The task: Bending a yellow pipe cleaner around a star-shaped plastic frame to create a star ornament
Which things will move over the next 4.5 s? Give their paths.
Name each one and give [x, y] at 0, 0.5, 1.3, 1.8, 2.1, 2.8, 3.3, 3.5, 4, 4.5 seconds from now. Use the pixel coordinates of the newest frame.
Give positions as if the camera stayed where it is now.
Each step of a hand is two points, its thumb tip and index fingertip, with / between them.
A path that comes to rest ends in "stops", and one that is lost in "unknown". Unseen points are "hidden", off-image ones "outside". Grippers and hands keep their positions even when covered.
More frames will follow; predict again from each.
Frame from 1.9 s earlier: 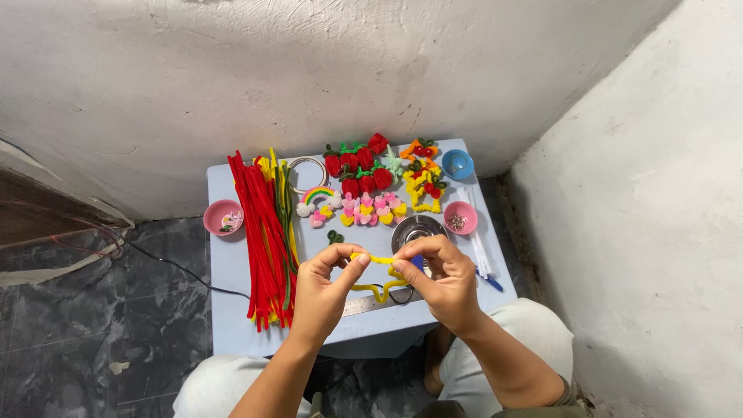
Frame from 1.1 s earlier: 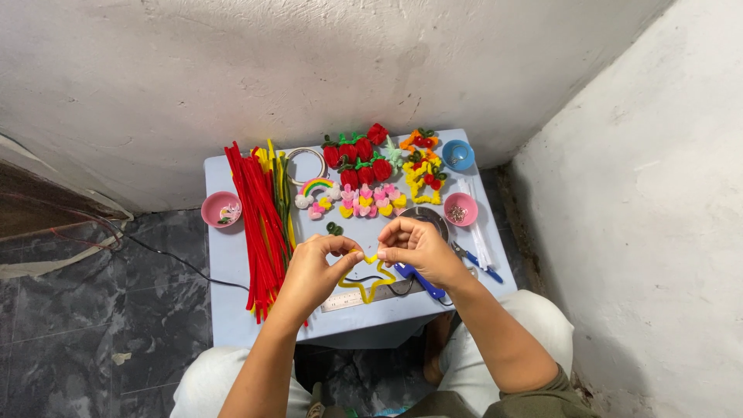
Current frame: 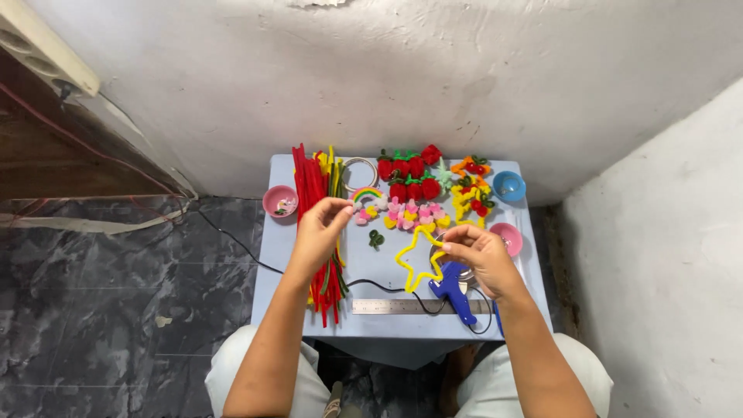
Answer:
yellow pipe cleaner star: [420, 259] [474, 264] [481, 267] [446, 261] [438, 261] [434, 278] [439, 297] [438, 307] [443, 292] [444, 296]
black power plug with cord: [63, 88] [63, 88] [20, 97] [251, 143] [300, 171] [334, 182] stops
left hand: [350, 211]/[354, 205] [103, 154]/[95, 141] [17, 122]/[11, 114] [249, 155]/[252, 142] [290, 176]/[298, 166] [438, 262]/[434, 250] [426, 279]/[435, 278] [424, 288]/[429, 286] [434, 278]/[438, 267] [432, 273]/[434, 273]
right hand: [441, 248]/[442, 236] [496, 255]/[497, 246] [504, 255]/[503, 245] [466, 246]/[465, 238] [459, 245]/[458, 235] [453, 263]/[452, 252] [441, 281]/[436, 277] [437, 287]/[431, 278] [444, 270]/[445, 259] [441, 267]/[445, 256]

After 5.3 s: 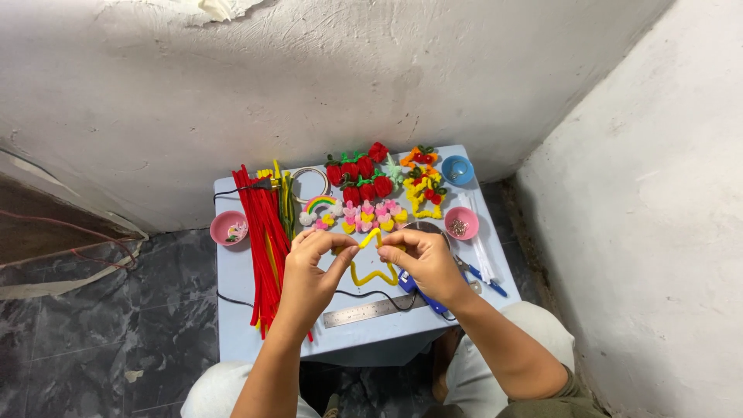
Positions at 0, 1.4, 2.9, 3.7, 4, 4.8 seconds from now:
yellow pipe cleaner star: [373, 259] [388, 221] [382, 214] [392, 218] [393, 220] [352, 269]
left hand: [358, 248]/[358, 248] [363, 248]/[363, 239] [363, 241]/[359, 231] [373, 243]/[366, 226] [376, 244]/[369, 229] [311, 271]/[321, 258]
right hand: [379, 250]/[377, 241] [395, 234]/[393, 233] [436, 217]/[440, 229] [400, 245]/[398, 232] [401, 242]/[399, 233] [365, 277]/[375, 269]

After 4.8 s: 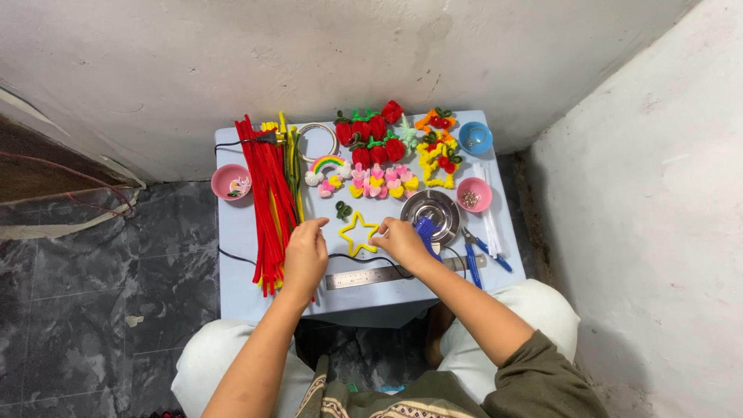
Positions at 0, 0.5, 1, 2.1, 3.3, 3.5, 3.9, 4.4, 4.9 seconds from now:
dark green pipe cleaner leaves: [342, 210] [342, 210] [343, 211] [370, 207] [375, 206] [373, 210] [372, 208] [376, 210] [366, 210]
left hand: [317, 233]/[328, 221] [353, 251]/[349, 229] [335, 224]/[334, 212] [369, 212]/[368, 207] [372, 221]/[372, 214] [375, 218]/[373, 214] [373, 217]/[371, 211] [381, 218]/[380, 208] [373, 217]/[373, 209]
right hand: [370, 244]/[381, 236] [369, 253]/[361, 219] [370, 236]/[373, 206] [374, 216]/[373, 203] [379, 203]/[376, 214] [379, 209]/[381, 194] [375, 218]/[380, 199] [381, 222]/[381, 199] [378, 217]/[372, 211]

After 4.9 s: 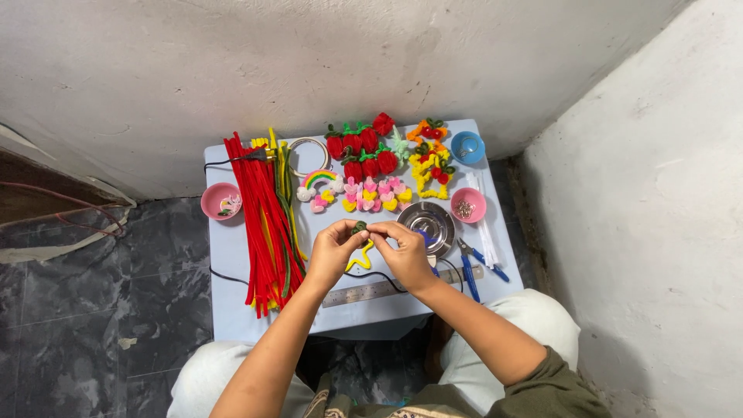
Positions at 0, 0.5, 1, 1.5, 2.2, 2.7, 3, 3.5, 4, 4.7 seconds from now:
dark green pipe cleaner leaves: [360, 228] [360, 229] [370, 225] [364, 226] [365, 233] [360, 233] [361, 231] [366, 223] [330, 215] [326, 219]
left hand: [368, 233]/[367, 224] [366, 235]/[361, 223] [370, 237]/[362, 222] [368, 235]/[366, 227] [372, 242]/[370, 234] [363, 233]/[362, 239] [361, 233]/[362, 233] [369, 233]/[365, 224] [329, 222]/[326, 220] [352, 241]/[327, 219]
right hand: [372, 234]/[366, 228] [372, 234]/[366, 229] [375, 232]/[375, 221] [385, 223]/[377, 216] [375, 239]/[373, 228] [371, 241]/[369, 244] [371, 237]/[371, 232] [371, 233]/[369, 235] [385, 225]/[382, 218] [398, 215]/[394, 208]

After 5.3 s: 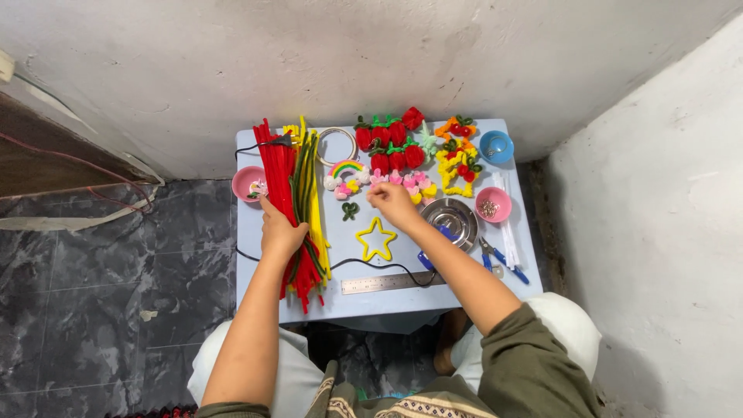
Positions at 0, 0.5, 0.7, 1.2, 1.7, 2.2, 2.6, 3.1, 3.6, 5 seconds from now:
yellow pipe cleaner star: [376, 240] [376, 240] [376, 240] [376, 240] [376, 240] [376, 240] [376, 240] [376, 240] [376, 240] [405, 236]
long yellow pipe cleaner: [319, 215] [315, 209] [316, 208] [344, 196] [420, 235] [426, 246] [428, 248] [470, 249] [499, 254] hidden
left hand: [304, 227]/[260, 197] [303, 226]/[262, 196] [311, 221]/[265, 196] [313, 223]/[268, 197] [359, 232]/[364, 205] [351, 236]/[355, 224] [357, 239]/[361, 235] [388, 253]/[390, 252] [357, 232]/[348, 223] [379, 226]/[382, 213]
right hand: [368, 197]/[367, 194] [313, 205]/[314, 207] [313, 205]/[316, 209] [342, 192]/[341, 194] [431, 243]/[428, 245] [439, 256]/[436, 257] [440, 256]/[438, 258] [398, 257]/[393, 250] [422, 238]/[421, 237] [429, 214]/[423, 206]

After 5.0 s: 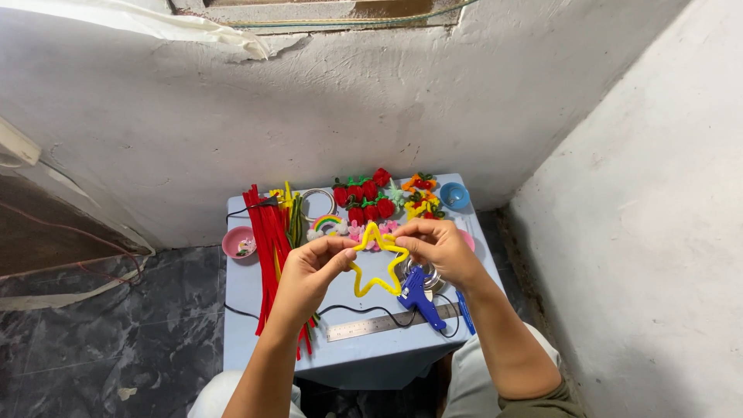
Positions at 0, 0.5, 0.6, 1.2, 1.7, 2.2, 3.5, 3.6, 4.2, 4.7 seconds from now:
yellow pipe cleaner star: [377, 259] [397, 258] [401, 260] [403, 260] [392, 286] [391, 291] [388, 288] [388, 288] [388, 280] [388, 279]
long yellow pipe cleaner: hidden hidden [428, 289] hidden hidden [450, 242] [447, 230] [450, 229] [452, 233] [454, 234]
left hand: [356, 254]/[358, 244] [366, 251]/[371, 242] [367, 253]/[373, 243] [373, 253]/[373, 244] [376, 261]/[378, 257] [381, 272]/[380, 268] [385, 279]/[388, 270] stops
right hand: [397, 242]/[392, 237] [377, 258]/[372, 246] [378, 255]/[375, 244] [381, 251]/[376, 245] [386, 267]/[379, 262] [392, 263]/[385, 263] [395, 257]/[400, 267] [394, 257]/[399, 267] [395, 255]/[398, 262] [383, 274]/[391, 261]

